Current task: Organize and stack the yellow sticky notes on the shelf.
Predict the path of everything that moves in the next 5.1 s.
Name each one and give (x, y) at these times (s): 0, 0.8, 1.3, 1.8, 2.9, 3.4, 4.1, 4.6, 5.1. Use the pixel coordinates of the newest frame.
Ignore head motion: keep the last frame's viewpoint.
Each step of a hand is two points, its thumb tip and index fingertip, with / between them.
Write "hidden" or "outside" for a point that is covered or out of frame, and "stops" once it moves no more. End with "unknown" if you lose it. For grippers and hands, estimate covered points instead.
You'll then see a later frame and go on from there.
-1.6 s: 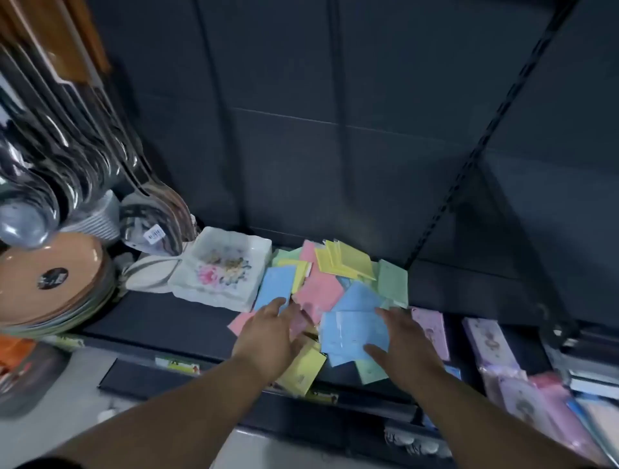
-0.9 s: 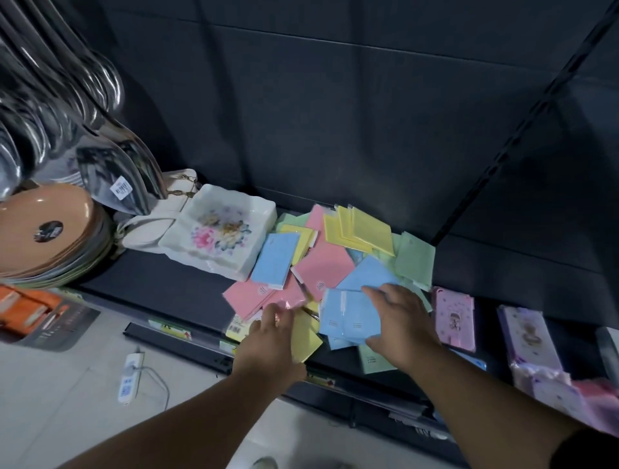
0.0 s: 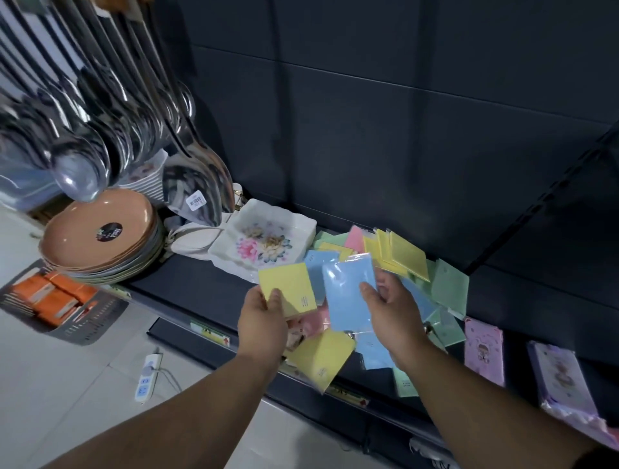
yellow sticky note pack: (287, 288) (262, 302) (249, 300) (260, 264) hidden hidden outside outside outside
yellow sticky note pack: (321, 358) (331, 356) (328, 344) (355, 311) hidden outside outside outside outside
blue sticky note pack: (348, 293) (279, 332) (264, 334) (276, 306) hidden hidden outside outside outside
left hand: (274, 290)/(283, 290) (271, 318)/(256, 298) (256, 317)/(243, 290) (266, 284)/(250, 254) unknown
right hand: (363, 283)/(361, 271) (305, 405)/(310, 345) (332, 374)/(319, 355) (378, 308)/(366, 309) unknown

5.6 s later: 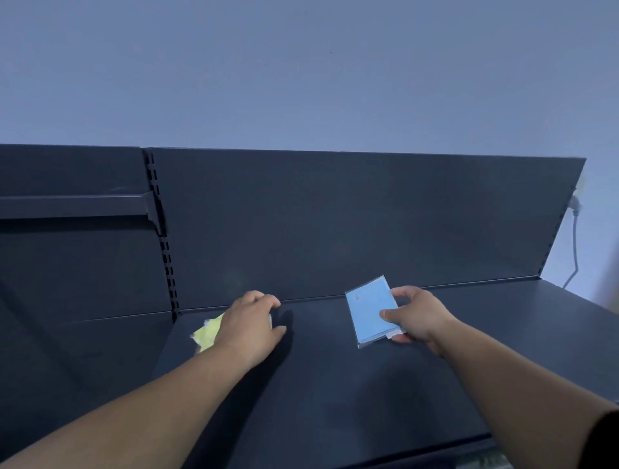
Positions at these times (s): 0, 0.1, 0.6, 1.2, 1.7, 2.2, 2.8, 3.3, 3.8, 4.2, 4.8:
blue sticky note pack: (372, 310) (380, 310) (340, 318) (362, 311) stops
left hand: (285, 319)/(279, 296) (310, 322)/(303, 299) (315, 331)/(301, 308) (173, 345)/(145, 314) outside outside outside outside outside outside outside
right hand: (380, 313)/(385, 296) (390, 310)/(397, 291) (353, 317)/(352, 292) (198, 347)/(212, 300) outside outside outside outside outside outside outside

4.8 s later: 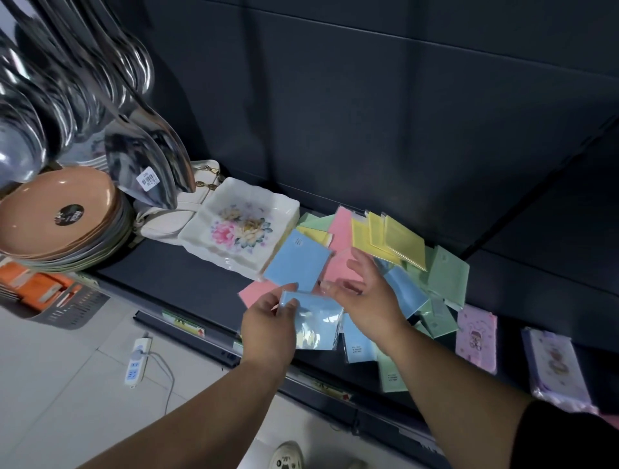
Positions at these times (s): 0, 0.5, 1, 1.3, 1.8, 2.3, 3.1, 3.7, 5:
blue sticky note pack: (313, 321) (307, 325) (307, 328) (275, 314) (272, 315) (263, 283) (378, 157) hidden outside
blue sticky note pack: (298, 261) (308, 261) (300, 264) (273, 260) (264, 263) (254, 221) (347, 19) hidden outside
pink sticky note pack: (340, 270) (340, 270) (340, 270) (340, 270) (323, 277) (323, 265) (508, 131) outside outside
left hand: (290, 298)/(296, 284) (291, 302)/(295, 284) (287, 296)/(270, 257) (255, 289)/(241, 254) (248, 292)/(230, 257) (230, 255)/(211, 213) (325, 78)/outside unknown
right hand: (323, 283)/(348, 247) (314, 277)/(328, 242) (313, 284)/(318, 243) (337, 290)/(315, 248) (351, 300)/(329, 284) (336, 256)/(329, 252) outside unknown

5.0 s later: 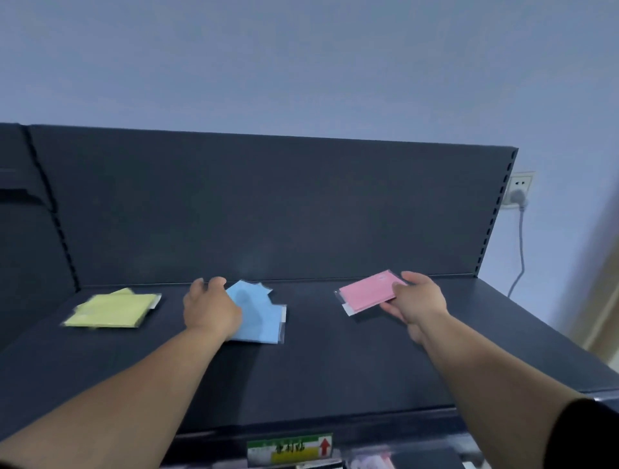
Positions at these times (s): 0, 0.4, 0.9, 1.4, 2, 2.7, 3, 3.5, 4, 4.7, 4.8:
blue sticky note pack: (257, 322) (259, 307) stops
pink sticky note pack: (370, 292) (347, 300) (359, 295) stops
green sticky note pack: (140, 451) (140, 451) (140, 451) (140, 451) (140, 451) (140, 451) (144, 465) (153, 462) (153, 463) outside outside
left hand: (230, 304)/(218, 278) (269, 320)/(252, 291) (223, 325)/(199, 300) outside outside outside outside/(17, 468) outside/(56, 456) outside/(55, 457) outside outside
right hand: (399, 293)/(402, 276) (376, 296)/(378, 279) (274, 316)/(289, 290) outside outside outside/(98, 468) outside/(134, 452) outside/(161, 441) outside/(163, 450) outside outside

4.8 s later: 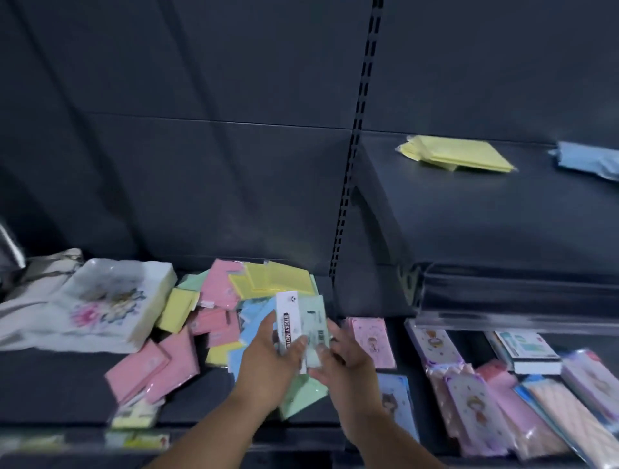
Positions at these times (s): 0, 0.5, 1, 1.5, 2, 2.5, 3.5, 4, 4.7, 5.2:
green sticky note pack: (302, 329) (178, 359) (180, 348) (71, 356) (15, 405) outside outside outside outside outside
yellow sticky note pack with header: (241, 284) (241, 284) (238, 281) (116, 379) (79, 429) (100, 324) outside outside outside outside
pink sticky note pack: (176, 365) hidden hidden hidden (177, 361) (222, 252) outside outside outside outside
left hand: (303, 338)/(289, 312) (175, 370)/(162, 348) (169, 361)/(143, 326) (94, 372)/(74, 352) (41, 432)/outside (30, 316)/outside outside outside outside outside
right hand: (319, 348)/(322, 320) (243, 317)/(245, 291) (245, 296)/(232, 279) (123, 410)/(101, 367) (185, 358)/(200, 342) (248, 260)/(256, 245) outside outside outside outside

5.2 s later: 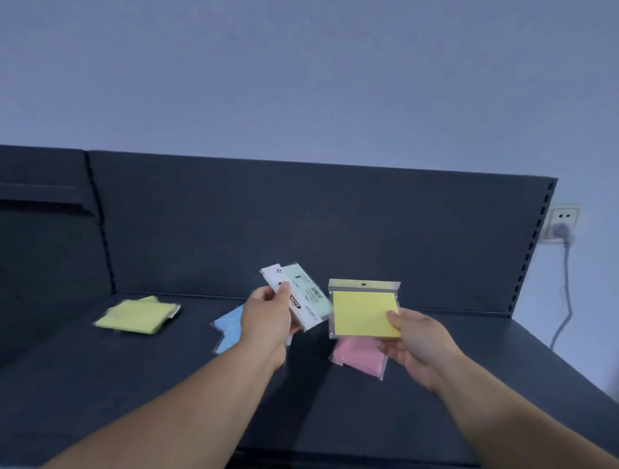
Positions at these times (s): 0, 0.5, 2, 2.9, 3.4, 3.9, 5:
green sticky note pack: (297, 296) (92, 315) (390, 323) (485, 342) hidden hidden hidden
yellow sticky note pack with header: (365, 312) (221, 320) (136, 331) (136, 331) (136, 331) (136, 331) hidden
left hand: (285, 284)/(287, 289) (84, 300)/(51, 286) (329, 341)/(324, 312) (344, 328)/(322, 303) outside outside outside
right hand: (387, 316)/(376, 314) (241, 321)/(237, 304) (420, 335)/(415, 318) (360, 333)/(372, 311) outside/(48, 350) outside outside

